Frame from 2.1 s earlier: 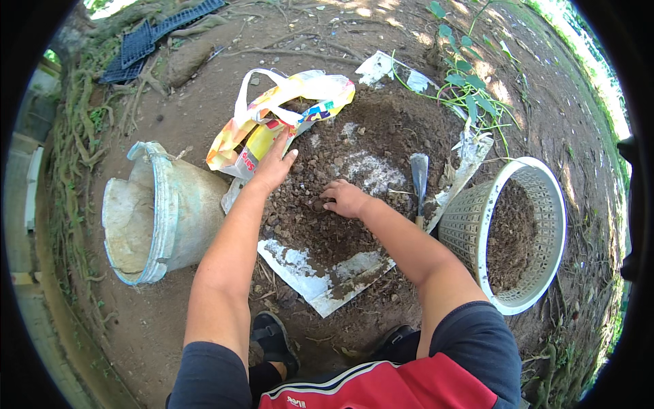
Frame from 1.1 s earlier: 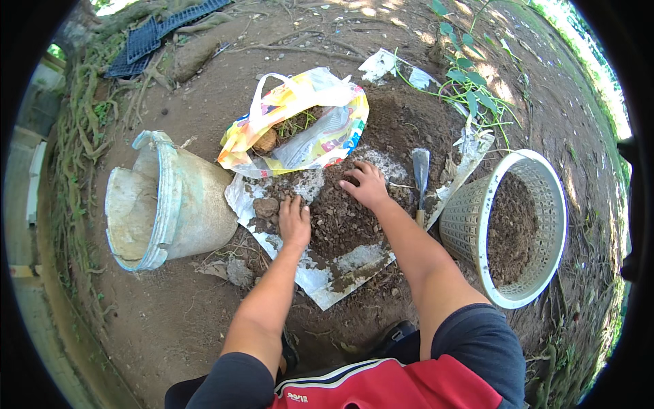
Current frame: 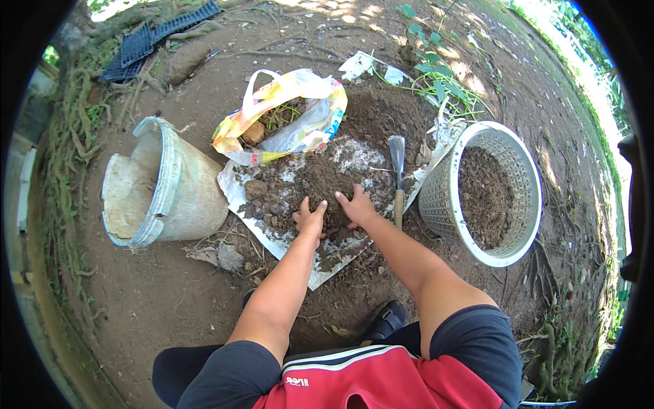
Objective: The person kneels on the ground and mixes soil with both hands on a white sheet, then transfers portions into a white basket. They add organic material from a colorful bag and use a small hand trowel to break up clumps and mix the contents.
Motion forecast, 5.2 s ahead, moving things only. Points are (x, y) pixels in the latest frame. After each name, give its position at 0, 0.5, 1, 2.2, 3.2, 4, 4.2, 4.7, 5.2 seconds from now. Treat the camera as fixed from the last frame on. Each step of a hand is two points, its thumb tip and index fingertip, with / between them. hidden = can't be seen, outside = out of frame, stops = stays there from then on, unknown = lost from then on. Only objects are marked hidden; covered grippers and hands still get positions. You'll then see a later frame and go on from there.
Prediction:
left hand: (324, 204)/(306, 200) (306, 203)/(297, 187) (315, 204)/(304, 186) (316, 184)/(314, 174) (501, 113)/(494, 110) (301, 196)/(296, 188) (303, 206)/(293, 190) (303, 217)/(295, 199) (302, 210)/(295, 195)
right hand: (337, 197)/(354, 186) (343, 235)/(336, 225) (340, 197)/(343, 194) (323, 188)/(329, 172) (522, 130)/(515, 128) (351, 198)/(358, 198) (341, 194)/(348, 194) (312, 166)/(321, 154) (352, 213)/(351, 195)

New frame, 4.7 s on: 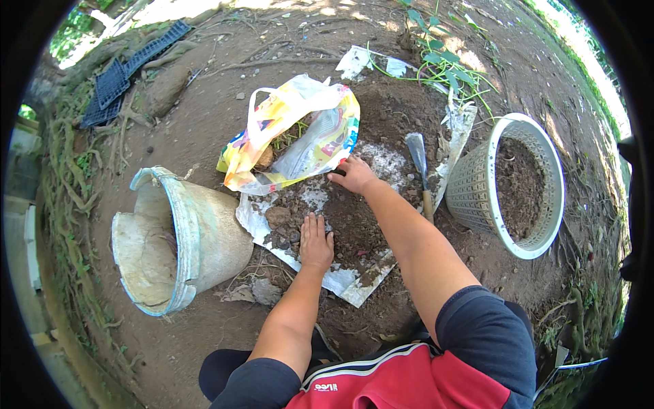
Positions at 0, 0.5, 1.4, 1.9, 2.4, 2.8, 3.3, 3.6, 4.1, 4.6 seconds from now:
left hand: (331, 234)/(319, 216) (329, 227)/(318, 212) (334, 208)/(322, 192) (345, 212)/(344, 199) (378, 178)/(381, 168) (532, 134)/(521, 123) (335, 177)/(336, 173) (303, 200)/(301, 194) (316, 209)/(311, 197) (329, 198)/(326, 183)
right hand: (331, 179)/(336, 164) (382, 222)/(378, 204) (393, 225)/(404, 206) (352, 218)/(359, 201) (397, 178)/(387, 169) (547, 151)/(536, 142) (409, 205)/(403, 197) (351, 279)/(345, 272) (353, 197)/(357, 182) (361, 206)/(359, 188)

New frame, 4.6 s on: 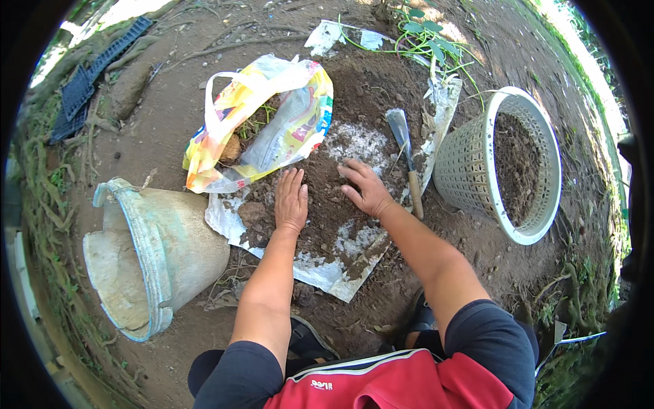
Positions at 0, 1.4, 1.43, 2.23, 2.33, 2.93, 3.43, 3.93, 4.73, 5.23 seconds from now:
colorful plastic bag: (260, 124) (260, 124) (260, 124) (243, 110) (232, 103) (234, 109) (232, 106) (233, 108) stops
hand trowel with wooden handle: (408, 158) (408, 158) (408, 158) (403, 152) (405, 150) (388, 114) (373, 83) (377, 135) (421, 143) (407, 136)
left hand: (305, 187)/(301, 171) (350, 140)/(317, 103) (326, 153)/(290, 119) (257, 137)/(249, 130) (238, 125)/(229, 118) (218, 131)/(216, 134) (222, 123)/(216, 127) (228, 121)/(225, 126) (247, 129)/(241, 130) (246, 129)/(240, 133)
right hand: (341, 193)/(338, 173) (530, 113)/(521, 108) (524, 108)/(516, 102) (413, 199)/(412, 171) (412, 192)/(416, 171) (396, 138)/(396, 128) (389, 102)/(385, 98) (401, 149)/(396, 140) (421, 166)/(420, 158) (406, 160)/(406, 145)

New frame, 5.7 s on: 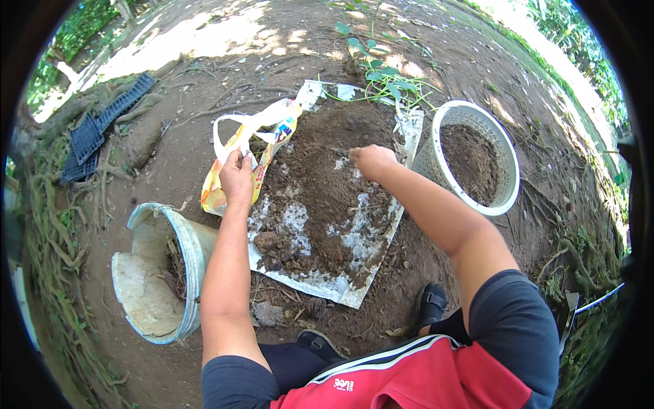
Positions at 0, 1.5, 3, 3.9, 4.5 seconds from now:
colorful plastic bag: (248, 153) (259, 167) (329, 218) (329, 245) (333, 243)
hand trowel with wooden handle: (346, 152) (374, 217) (436, 286) stops
left hand: (249, 155)/(248, 154) (291, 193)/(287, 187) (276, 229)/(271, 230) (271, 262)/(262, 252) (281, 266)/(272, 254)
right hand: (359, 163)/(356, 162) (372, 213)/(368, 202) (337, 231)/(330, 230) (330, 259)/(328, 237) (333, 260)/(319, 234)

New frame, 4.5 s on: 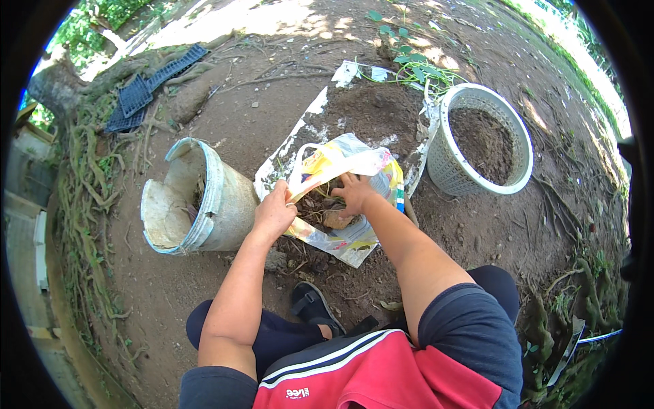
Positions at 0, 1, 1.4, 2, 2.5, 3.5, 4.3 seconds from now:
colorful plastic bag: (340, 194) (349, 195) (342, 195) (328, 183) (328, 188) (341, 204) (333, 201)
brown coconut husk piece: (337, 219) hidden hidden (406, 168) (412, 215) hidden hidden
left hand: (290, 206)/(285, 195) (306, 201)/(302, 187) (301, 188)/(292, 182) (267, 168)/(262, 158) (281, 163)/(270, 160) (308, 183)/(310, 179) (290, 173)/(293, 174)
right hand: (343, 220)/(335, 194) (344, 237)/(338, 212) (338, 229)/(329, 216) (392, 154)/(387, 132) (404, 202)/(409, 184) (349, 176)/(344, 163) (343, 189)/(350, 165)

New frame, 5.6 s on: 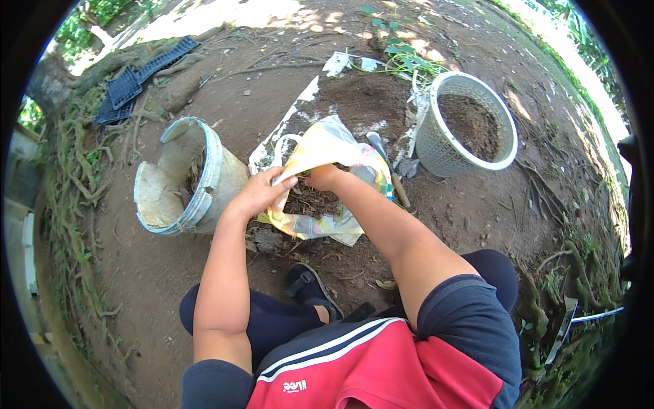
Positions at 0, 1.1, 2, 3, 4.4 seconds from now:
colorful plastic bag: (323, 181) (317, 187) (321, 188) (323, 187) (310, 187)
left hand: (292, 178)/(289, 174) (273, 183)/(276, 180) (276, 182)/(278, 177) (282, 177)/(280, 174) (268, 187)/(266, 181)
right hand: (306, 185)/(302, 168) (311, 194)/(304, 187) (308, 189)/(301, 187) (318, 233)/(310, 223) (287, 188)/(286, 192)

